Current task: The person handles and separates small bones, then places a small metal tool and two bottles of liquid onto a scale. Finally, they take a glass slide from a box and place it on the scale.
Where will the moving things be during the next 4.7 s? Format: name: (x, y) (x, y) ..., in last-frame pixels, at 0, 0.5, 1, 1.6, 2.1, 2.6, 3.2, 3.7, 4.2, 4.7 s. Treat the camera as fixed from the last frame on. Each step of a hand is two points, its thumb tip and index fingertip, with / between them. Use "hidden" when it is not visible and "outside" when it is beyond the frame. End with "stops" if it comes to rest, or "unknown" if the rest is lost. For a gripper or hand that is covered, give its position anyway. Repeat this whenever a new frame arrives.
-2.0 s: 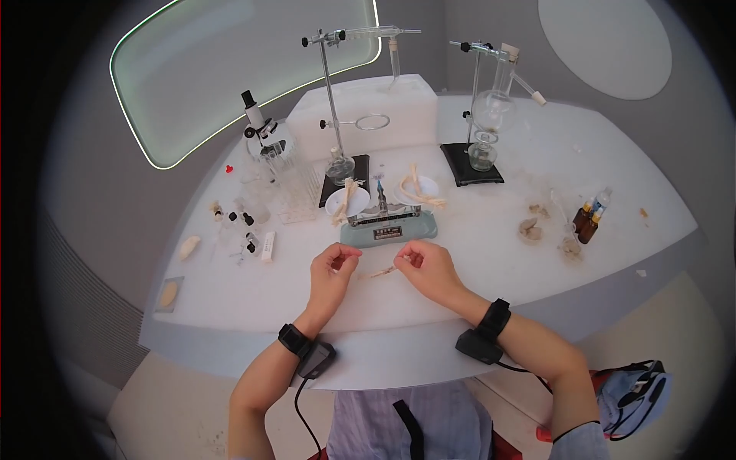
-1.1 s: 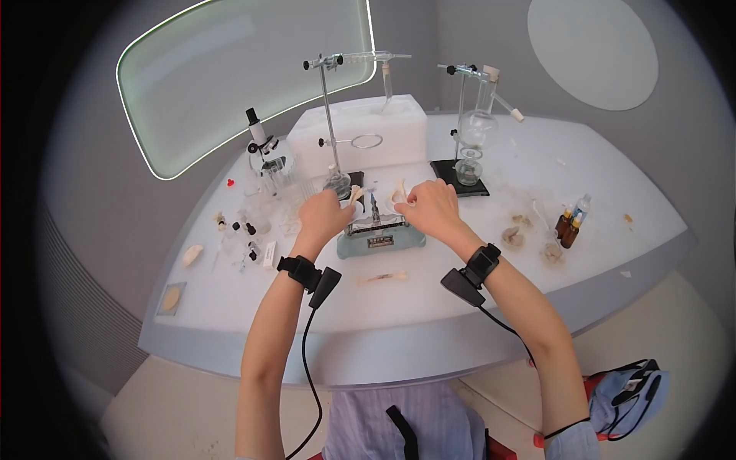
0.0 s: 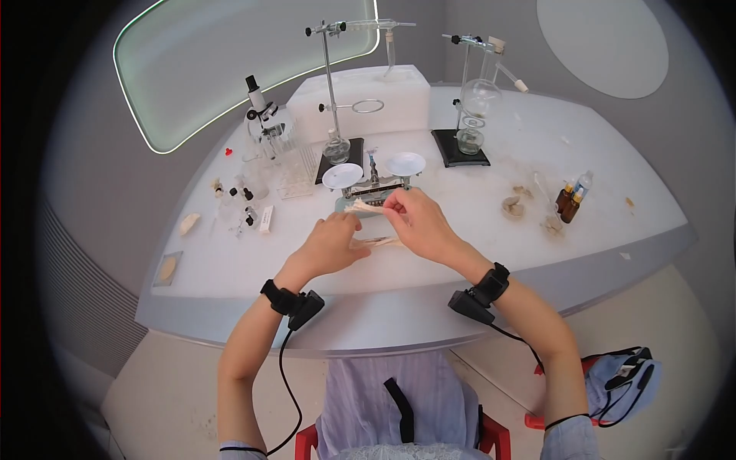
bunch of small pale bones: (361, 242) (379, 249) (380, 244) (286, 255) (217, 236) (216, 243) stops
left hand: (362, 252)/(355, 227) (373, 262)/(374, 234) (375, 255)/(374, 244) (281, 262)/(280, 273) (219, 241)/(206, 244) (346, 244)/(329, 258) (362, 222)/(364, 244) stops
right hand: (387, 212)/(390, 208) (388, 260)/(388, 241) (382, 250)/(384, 243) (327, 250)/(327, 252) (334, 252)/(334, 254) (345, 226)/(345, 245) (348, 238)/(346, 234) (354, 240)/(345, 233) (350, 241)/(340, 229) (346, 245)/(340, 232)

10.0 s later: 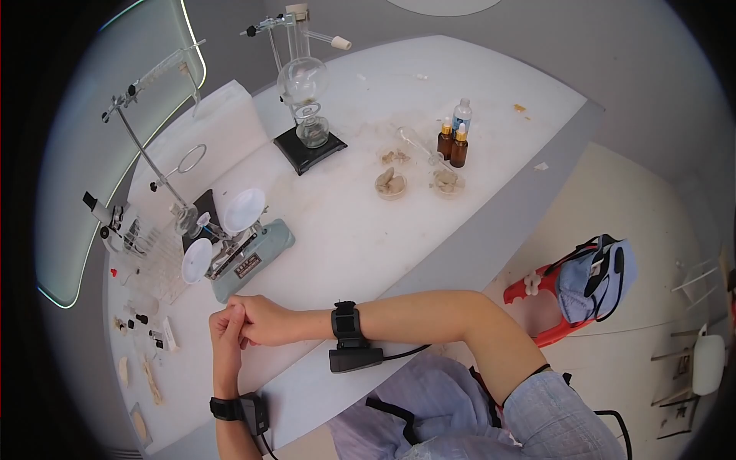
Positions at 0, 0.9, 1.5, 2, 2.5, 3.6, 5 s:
teal two-pan balance scale: (245, 255) (245, 255) (245, 255) (245, 255) (245, 255) (243, 254) (257, 191)
left hand: (235, 303)/(252, 325) (241, 307)/(256, 322) (241, 309)/(257, 324) (238, 306)/(254, 325) (217, 302)/(230, 316) (240, 295)/(217, 261) (247, 227)/(230, 217)
right hand: (236, 326)/(235, 322) (240, 324)/(230, 322) (237, 329)/(231, 322) (239, 329)/(231, 323) (232, 325)/(229, 315) (237, 345)/(246, 341) (237, 345)/(244, 342)

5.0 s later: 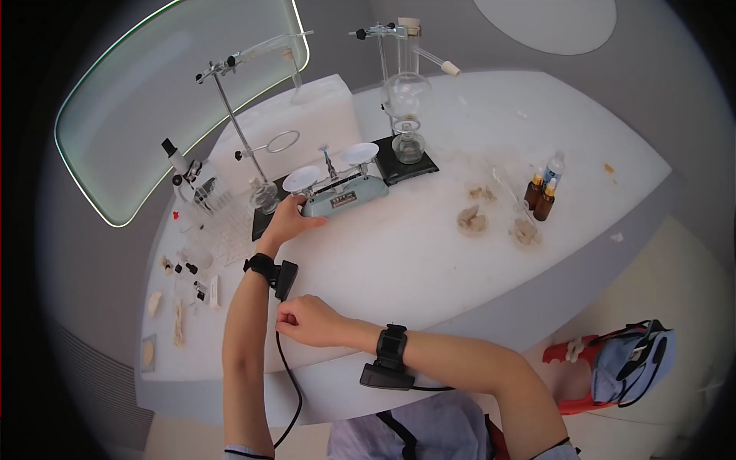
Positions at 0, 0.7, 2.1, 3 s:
bunch of small pale bones: (178, 322) (178, 322) (289, 268) (312, 280)
left hand: (322, 221)/(308, 206) (268, 243)/(256, 232) (282, 280)/(292, 269) (307, 286)/(316, 264)
right hand: (279, 326)/(287, 325) (281, 327)/(288, 327) (280, 283)/(285, 293) (303, 275)/(305, 279)

